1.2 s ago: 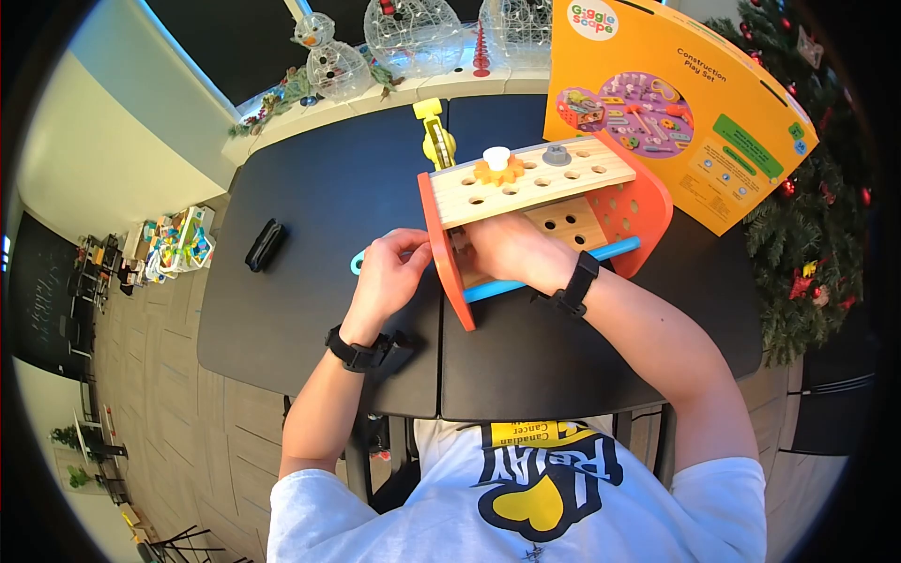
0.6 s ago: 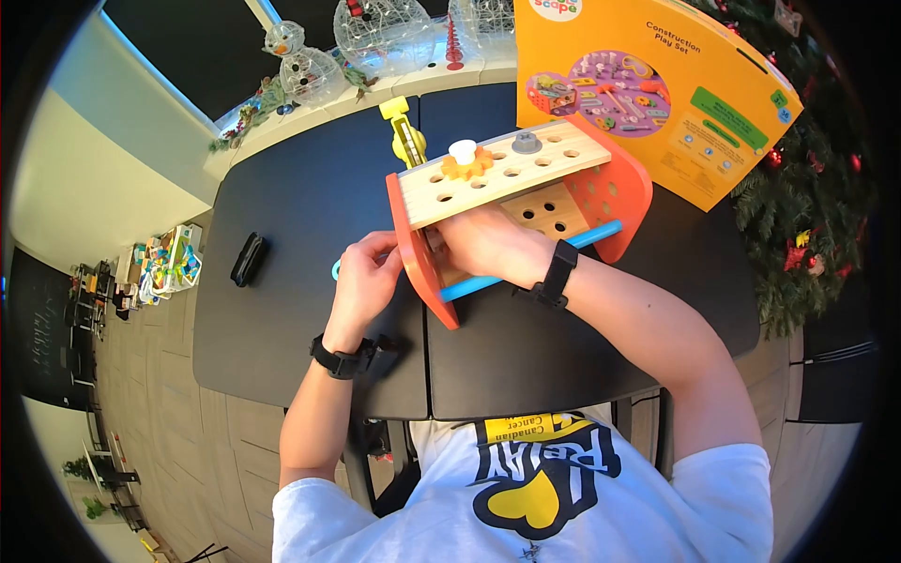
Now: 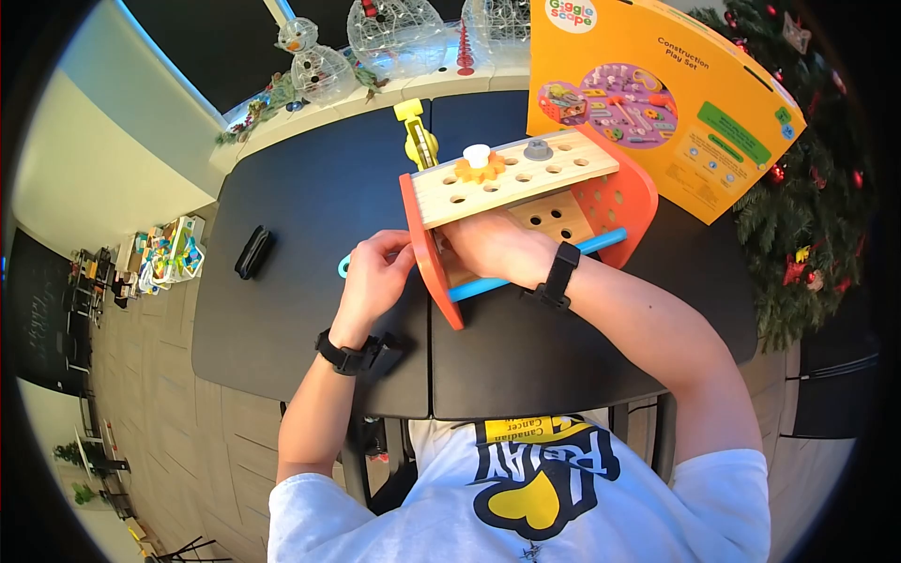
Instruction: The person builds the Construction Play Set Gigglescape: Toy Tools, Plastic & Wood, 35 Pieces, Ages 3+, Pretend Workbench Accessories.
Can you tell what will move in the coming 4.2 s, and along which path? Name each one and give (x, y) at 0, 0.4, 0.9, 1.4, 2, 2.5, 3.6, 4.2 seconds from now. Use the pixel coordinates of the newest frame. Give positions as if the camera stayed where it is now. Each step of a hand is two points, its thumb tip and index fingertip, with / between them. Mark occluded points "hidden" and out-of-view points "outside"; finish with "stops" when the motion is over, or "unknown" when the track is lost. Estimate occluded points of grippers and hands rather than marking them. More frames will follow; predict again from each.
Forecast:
wooden toy workbench with red sides: (527, 215) (527, 215) (527, 215) (527, 215) (527, 215) (527, 215) (488, 193) (486, 189)
teal plastic strip with holes: (345, 266) (345, 266) (345, 266) (345, 266) (345, 266) (345, 266) (345, 266) (327, 211)
left hand: (414, 246)/(418, 241) (414, 246)/(418, 241) (414, 246)/(419, 243) (415, 245)/(418, 241) (411, 231)/(416, 240) (407, 189)/(429, 205) (372, 258)/(368, 218) (338, 235)/(331, 214)
right hand: (439, 242)/(441, 228) (443, 261)/(446, 239) (447, 258)/(446, 232) (438, 240)/(437, 231) (517, 247)/(511, 231) (616, 135)/(592, 153) (594, 214)/(593, 145) (590, 194)/(582, 149)

